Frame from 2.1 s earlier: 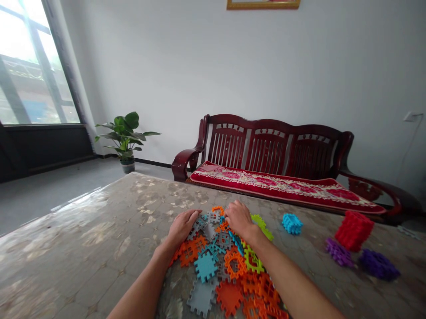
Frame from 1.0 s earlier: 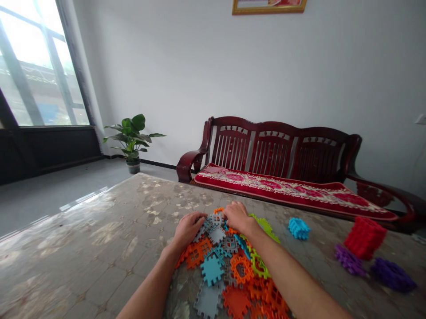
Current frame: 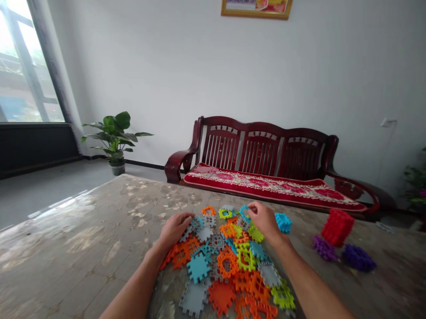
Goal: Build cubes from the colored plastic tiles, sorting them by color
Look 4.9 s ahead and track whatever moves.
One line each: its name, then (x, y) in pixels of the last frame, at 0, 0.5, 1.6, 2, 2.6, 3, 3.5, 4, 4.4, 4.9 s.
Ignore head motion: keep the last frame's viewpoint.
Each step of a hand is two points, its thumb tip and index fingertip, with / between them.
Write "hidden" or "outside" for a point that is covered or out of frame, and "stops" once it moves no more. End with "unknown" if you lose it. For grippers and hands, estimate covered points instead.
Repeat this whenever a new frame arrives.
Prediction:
bright blue cut-out tile: (245, 213) (240, 221) (284, 214) (284, 217) stops
bright blue cut-out tile: (232, 245) (232, 245) (232, 245) (232, 245) (232, 245) (232, 245) (226, 239) (237, 226) (243, 226) (243, 227)
right hand: (249, 211)/(245, 208) (248, 228)/(245, 217) (285, 218)/(290, 211) (287, 220)/(295, 215) (268, 219)/(265, 214) (236, 240)/(231, 239) (226, 243)/(225, 237) (236, 225)/(235, 222) (254, 219)/(250, 215) (252, 234)/(247, 224)

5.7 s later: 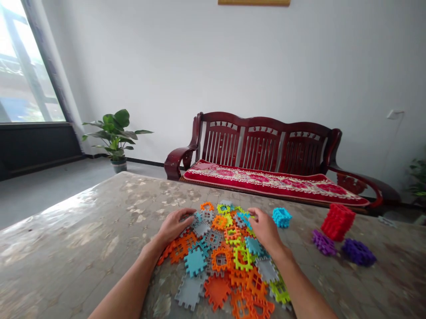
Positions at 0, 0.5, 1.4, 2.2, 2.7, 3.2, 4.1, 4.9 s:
teal window tile: hidden hidden hidden hidden hidden (233, 215) (262, 220) (262, 221)
solid gray tile: (202, 229) (202, 229) (206, 236) (212, 232) (213, 231) (211, 241) stops
left hand: (193, 217)/(196, 213) (193, 216)/(195, 208) (188, 212)/(191, 205) (190, 211)/(193, 208) stops
right hand: (250, 218)/(245, 212) (211, 247)/(211, 227) (212, 245)/(211, 231) (215, 245)/(213, 227) (222, 239)/(215, 217) (241, 222)/(238, 201) (266, 225)/(266, 221) (270, 227)/(260, 221)

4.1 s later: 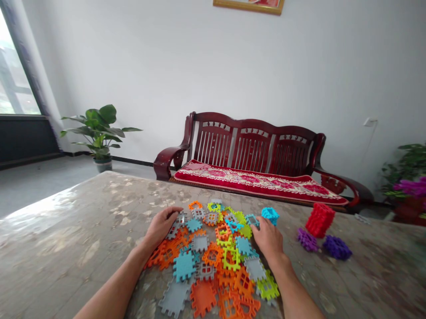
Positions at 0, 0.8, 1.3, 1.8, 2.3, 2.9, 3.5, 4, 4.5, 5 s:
solid teal tile: (244, 245) (244, 245) (244, 245) (242, 244) (259, 232) (258, 234) (252, 217) stops
solid teal tile: hidden hidden hidden hidden (249, 254) (249, 254) (249, 254) (249, 254) (252, 247) (258, 241)
orange cut-out tile: hidden hidden hidden hidden hidden hidden hidden hidden (239, 245) (245, 232)
right hand: (255, 224)/(255, 220) (258, 226)/(249, 221) (257, 226)/(249, 221) (244, 250)/(242, 240) (261, 227)/(261, 226) (262, 241)/(259, 226) (259, 222)/(251, 204) (255, 240)/(251, 240) (256, 239)/(251, 240) (262, 230)/(251, 226)

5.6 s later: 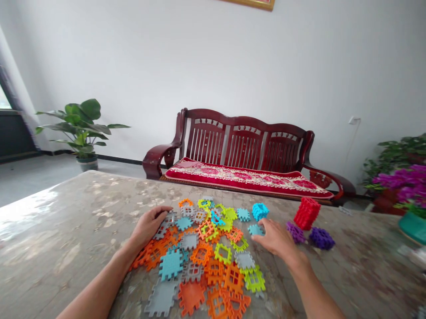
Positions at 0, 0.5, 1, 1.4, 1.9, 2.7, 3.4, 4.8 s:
solid teal tile: (256, 230) (254, 232) (249, 219) (242, 212) (242, 213) (242, 213) (242, 213) hidden
teal lattice tile: hidden hidden hidden hidden hidden (210, 205) (212, 208) (220, 218)
right hand: (257, 236)/(259, 226) (261, 239)/(254, 220) (257, 227)/(247, 209) (251, 215)/(239, 199) (247, 219)/(236, 200) (231, 217)/(224, 209) (215, 208)/(215, 209) (226, 227)/(221, 205)

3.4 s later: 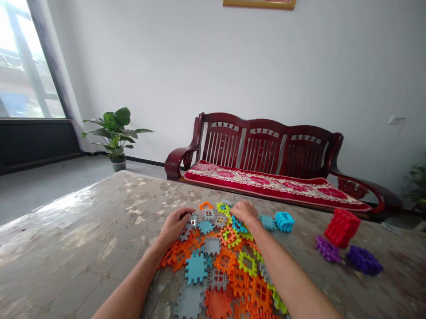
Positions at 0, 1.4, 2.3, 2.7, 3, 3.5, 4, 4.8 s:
teal lattice tile: (232, 213) (243, 225) (265, 218) stops
teal cut-out tile: hidden hidden hidden hidden hidden (205, 262) (199, 261) (239, 235)
solid teal tile: (196, 268) (196, 268) (196, 268) (196, 268) (196, 268) (196, 266) (193, 270) (181, 282)
right hand: (235, 213)/(234, 214) (248, 234)/(242, 211) (263, 223)/(257, 209) (209, 229)/(207, 223) (198, 247)/(195, 236) (197, 274)/(192, 255) (204, 279)/(195, 256) (251, 232)/(243, 229)

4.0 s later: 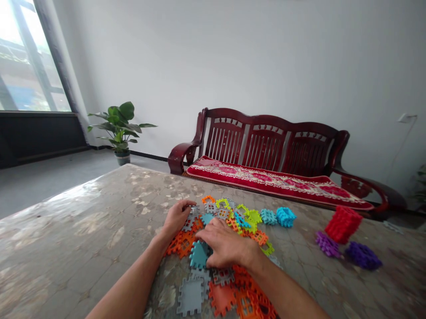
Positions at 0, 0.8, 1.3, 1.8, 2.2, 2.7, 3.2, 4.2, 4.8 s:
teal cut-out tile: (202, 250) (241, 228) (242, 232) (269, 212) (268, 213) (269, 214) (269, 214) hidden hidden
solid teal tile: (207, 218) (207, 218) (207, 218) (207, 218) (207, 218) (207, 218) (206, 217) (268, 211) (266, 210)
solid teal tile: (197, 258) (186, 269) stops
right hand: (207, 266)/(199, 245) (253, 225)/(245, 222) (241, 243)/(238, 223) (272, 217)/(262, 201) (271, 217)/(261, 204) (214, 224)/(215, 221) (207, 224)/(208, 214) (267, 210)/(272, 203) (272, 203)/(266, 198)

